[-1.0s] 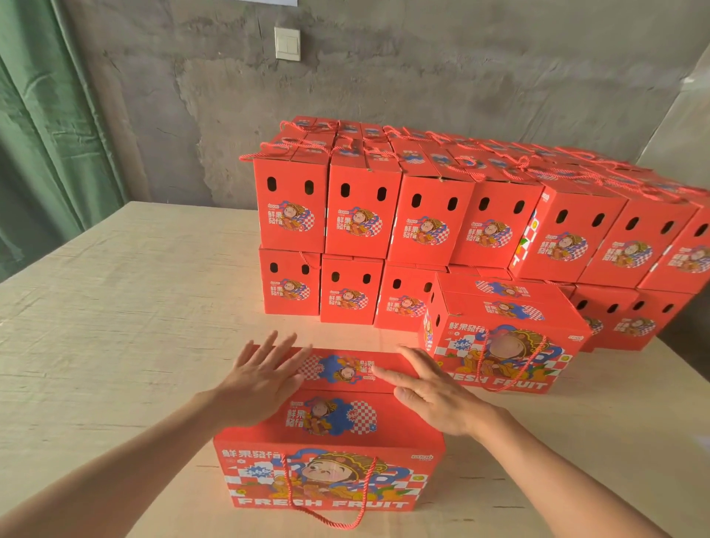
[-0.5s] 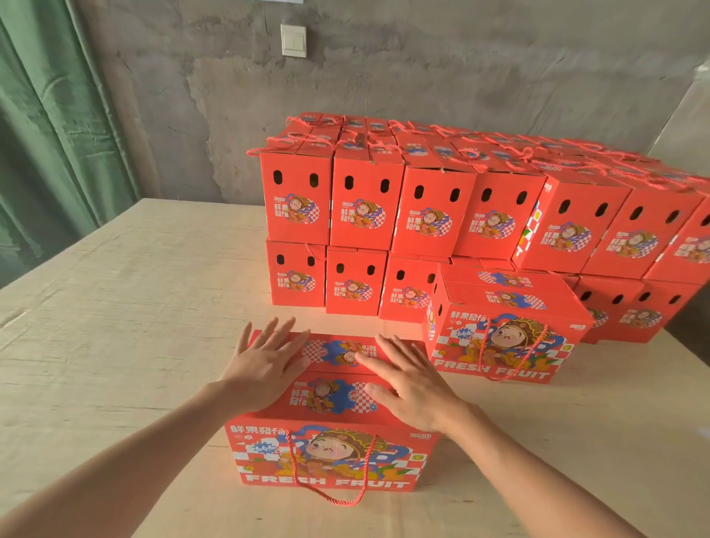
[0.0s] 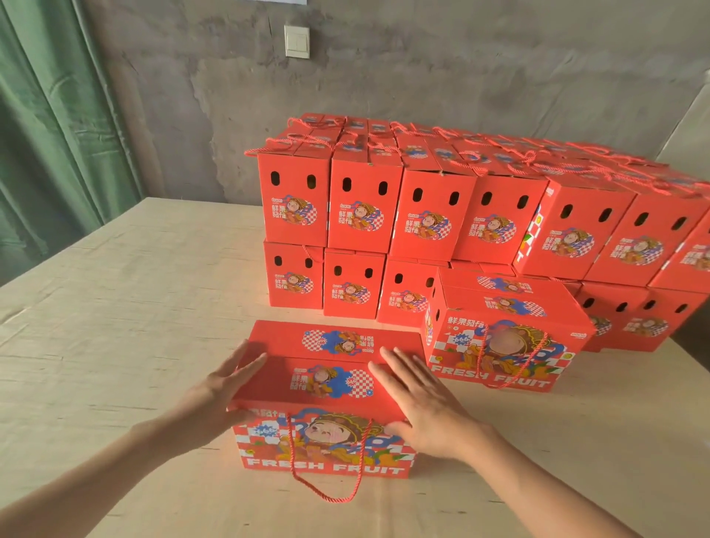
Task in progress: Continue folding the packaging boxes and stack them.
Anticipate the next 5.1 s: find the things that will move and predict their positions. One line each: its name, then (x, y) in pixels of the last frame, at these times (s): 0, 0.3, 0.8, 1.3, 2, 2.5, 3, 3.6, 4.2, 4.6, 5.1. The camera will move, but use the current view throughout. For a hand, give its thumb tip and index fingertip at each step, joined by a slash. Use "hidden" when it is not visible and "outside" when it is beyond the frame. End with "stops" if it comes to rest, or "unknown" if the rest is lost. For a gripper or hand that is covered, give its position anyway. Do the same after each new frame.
red fruit gift box: (327, 402) (355, 350) (375, 318) (372, 306) stops
left hand: (255, 407)/(256, 341) (294, 359)/(290, 306) (339, 324)/(323, 283) (345, 313)/(325, 270) (407, 314)/(416, 273) (435, 309)/(417, 277) (423, 296)/(414, 277) (426, 297)/(415, 278) (384, 206)/(379, 186) (383, 210)/(384, 203) (321, 192)/(318, 194)
right hand: (383, 421)/(374, 355) (407, 355)/(386, 306) (417, 333)/(407, 289) (398, 325)/(395, 278) (528, 333)/(513, 285) (511, 328)/(505, 289) (500, 221)/(505, 210) (490, 242)/(494, 216) (444, 236)/(435, 206) (443, 233)/(431, 206) (374, 219)/(366, 195)

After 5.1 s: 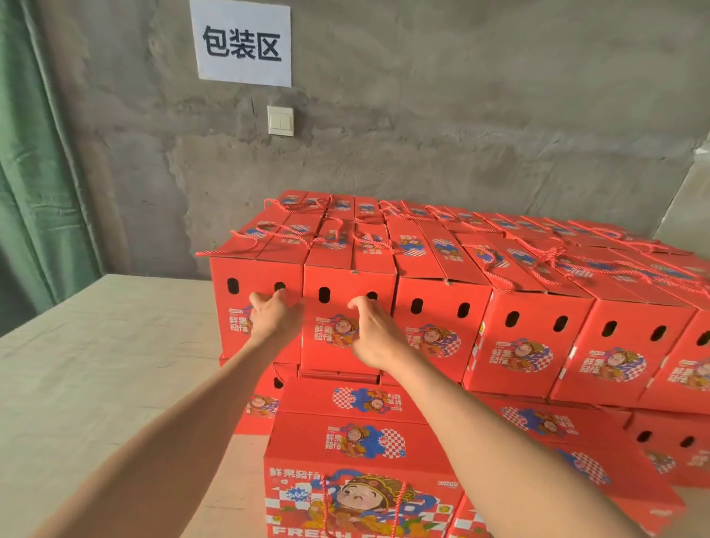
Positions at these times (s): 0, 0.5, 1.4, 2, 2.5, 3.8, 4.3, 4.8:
red fruit gift box: (361, 466) (361, 466) (361, 466) (361, 466) (361, 466) (370, 471) (366, 470) (374, 476)
red fruit gift box: (566, 477) (566, 477) (566, 477) (566, 477) (566, 477) (561, 492) (568, 489) (584, 497)
left hand: (293, 301)/(290, 299) (301, 320)/(274, 298) (431, 443)/(415, 401) (568, 405)/(588, 363) (561, 393)/(587, 352) (360, 432)/(335, 412) (424, 419)/(396, 383) (454, 439)/(416, 399)
right hand: (362, 338)/(350, 303) (362, 368)/(346, 312) (559, 384)/(597, 348) (642, 407)/(639, 353) (648, 413)/(632, 356) (574, 454)/(554, 423) (500, 449)/(491, 412) (525, 462)/(504, 419)

